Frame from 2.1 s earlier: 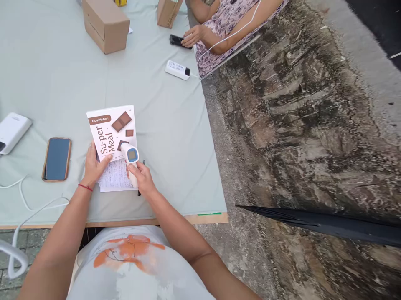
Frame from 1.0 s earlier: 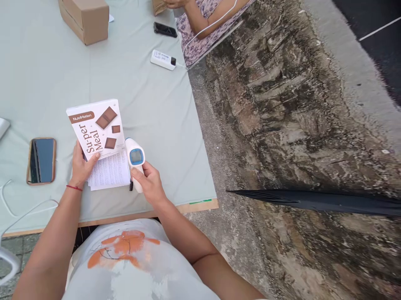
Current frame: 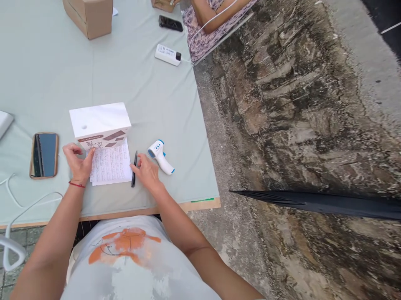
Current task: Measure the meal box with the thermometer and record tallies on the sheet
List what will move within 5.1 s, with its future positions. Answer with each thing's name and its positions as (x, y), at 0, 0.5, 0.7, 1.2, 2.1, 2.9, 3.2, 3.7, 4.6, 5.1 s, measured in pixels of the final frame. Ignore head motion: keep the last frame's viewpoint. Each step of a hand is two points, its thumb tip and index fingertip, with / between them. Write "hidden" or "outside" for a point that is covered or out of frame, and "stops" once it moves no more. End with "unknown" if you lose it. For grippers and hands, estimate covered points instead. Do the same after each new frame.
black pen: (134, 169) (137, 169) (147, 161) (146, 161) (143, 163) (144, 162) (146, 163) (145, 163) (145, 163) (140, 172)
left hand: (94, 149)/(80, 150) (104, 169)/(106, 172) (111, 169)/(110, 168) (113, 171)/(119, 161) (112, 171)/(122, 162) (112, 170)/(122, 161) (112, 170)/(121, 161) (112, 170)/(121, 161) (112, 170)/(120, 162) (106, 167)/(104, 167)

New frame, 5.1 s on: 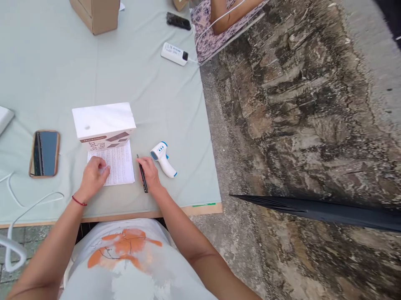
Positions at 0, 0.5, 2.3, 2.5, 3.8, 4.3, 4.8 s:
white and blue infrared thermometer: (163, 158) (161, 156) (122, 140) (121, 140) (159, 153) (161, 155) (161, 155)
black pen: (142, 174) (134, 187) (134, 187) (134, 187) (134, 187) (142, 174) (152, 176)
left hand: (107, 167)/(105, 167) (100, 148)/(90, 133) (96, 147)/(93, 140) (99, 149)/(89, 135) (94, 145)/(81, 132) (107, 163)/(103, 159) (125, 176)/(125, 167)
right hand: (141, 166)/(134, 162) (155, 165)/(165, 153) (119, 145)/(116, 146) (119, 145)/(117, 147) (156, 159)/(161, 153) (140, 167)/(135, 161) (140, 164)/(137, 161)

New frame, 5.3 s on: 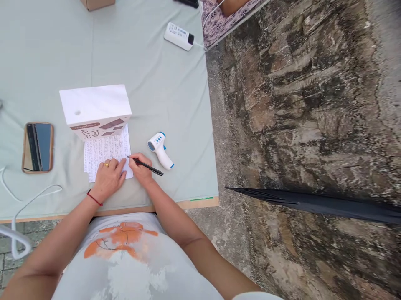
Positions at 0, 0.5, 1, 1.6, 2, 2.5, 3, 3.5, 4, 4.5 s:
black pen: (146, 166) (144, 166) (145, 165) (145, 166) (145, 166) (145, 166) (145, 166) (152, 172) stops
left hand: (124, 171)/(124, 160) (124, 171)/(125, 159) (124, 171)/(125, 159) (124, 171)/(125, 159) (124, 171)/(126, 159) (124, 170)/(125, 159) (124, 170)/(126, 160) (135, 179)/(135, 174) unknown
right hand: (131, 159)/(129, 160) (131, 159)/(128, 161) (131, 159)/(129, 160) (132, 159)/(129, 160) (132, 159)/(130, 160) (132, 159)/(130, 160) (133, 159)/(131, 160) (143, 157)/(140, 154) (142, 160)/(139, 157) (140, 160)/(137, 157)

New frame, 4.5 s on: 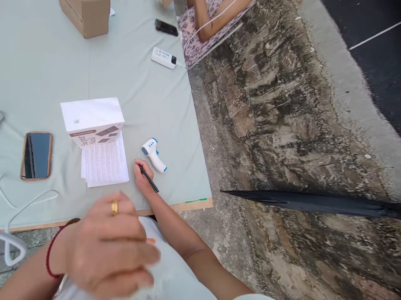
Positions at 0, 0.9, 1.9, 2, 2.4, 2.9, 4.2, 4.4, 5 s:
white Super Meal box: (93, 122) (94, 122) (99, 126) (100, 127) (100, 127) (101, 127) (97, 128) (98, 131) (94, 119)
white and blue infrared thermometer: (153, 154) (151, 153) (114, 152) (114, 152) (113, 152) (112, 154) (145, 153) (151, 152) (157, 155)
black pen: (147, 177) (132, 157) (132, 157) (132, 157) (132, 157) (132, 157) (132, 157) (132, 157) (136, 171)
left hand: (144, 261)/(148, 249) (95, 144)/(78, 127) (90, 146)/(84, 136) (91, 147)/(85, 136) (92, 148)/(85, 136) (93, 149)/(85, 136) (92, 152)/(77, 130) (94, 157)/(78, 130) (93, 146)/(73, 126)
right hand: (136, 166)/(133, 164) (150, 161)/(156, 149) (114, 159)/(115, 162) (114, 159)/(114, 161) (113, 160)/(112, 161) (111, 161)/(111, 161) (139, 160)/(142, 153) (146, 159)/(154, 151) (134, 167)/(133, 158)

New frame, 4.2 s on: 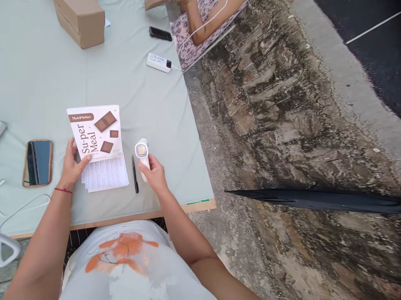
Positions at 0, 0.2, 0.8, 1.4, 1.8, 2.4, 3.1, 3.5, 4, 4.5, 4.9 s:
white Super Meal box: (95, 133) (97, 137) (92, 125) stops
white and blue infrared thermometer: (143, 157) (150, 155) (155, 158) stops
black pen: (135, 174) (135, 174) (136, 174) (147, 177) (149, 171) (145, 173) stops
left hand: (92, 157)/(77, 136) (94, 162)/(78, 137) (93, 151)/(73, 132) (110, 178)/(114, 173) (121, 185)/(125, 178) stops
right hand: (138, 163)/(141, 157) (146, 162)/(153, 153) (135, 170)/(133, 161) (138, 169)/(133, 165) (131, 168)/(131, 167) stops

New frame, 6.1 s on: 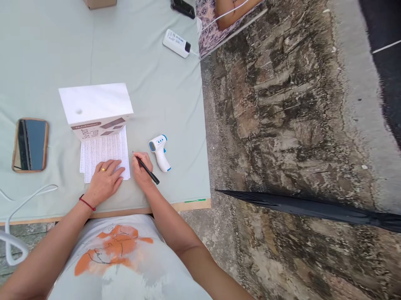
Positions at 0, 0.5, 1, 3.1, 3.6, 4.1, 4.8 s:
white Super Meal box: (97, 110) (97, 110) (100, 107) (104, 122) (100, 121) (79, 111) (97, 116)
white and blue infrared thermometer: (160, 152) (158, 147) (158, 147) (121, 158) (149, 157) (152, 149) (156, 154)
black pen: (146, 168) (131, 165) (131, 165) (131, 165) (131, 165) (131, 165) (136, 165)
left hand: (120, 176)/(125, 170) (92, 150)/(78, 143) (96, 136)/(69, 115) (95, 143)/(88, 122) (93, 143)/(86, 120) (80, 137)/(68, 120) (90, 153)/(73, 139)
right hand: (135, 158)/(132, 155) (149, 159)/(144, 152) (152, 152)/(159, 147) (117, 161)/(116, 163) (142, 162)/(138, 160) (146, 156)/(153, 148) (136, 161)/(132, 151)

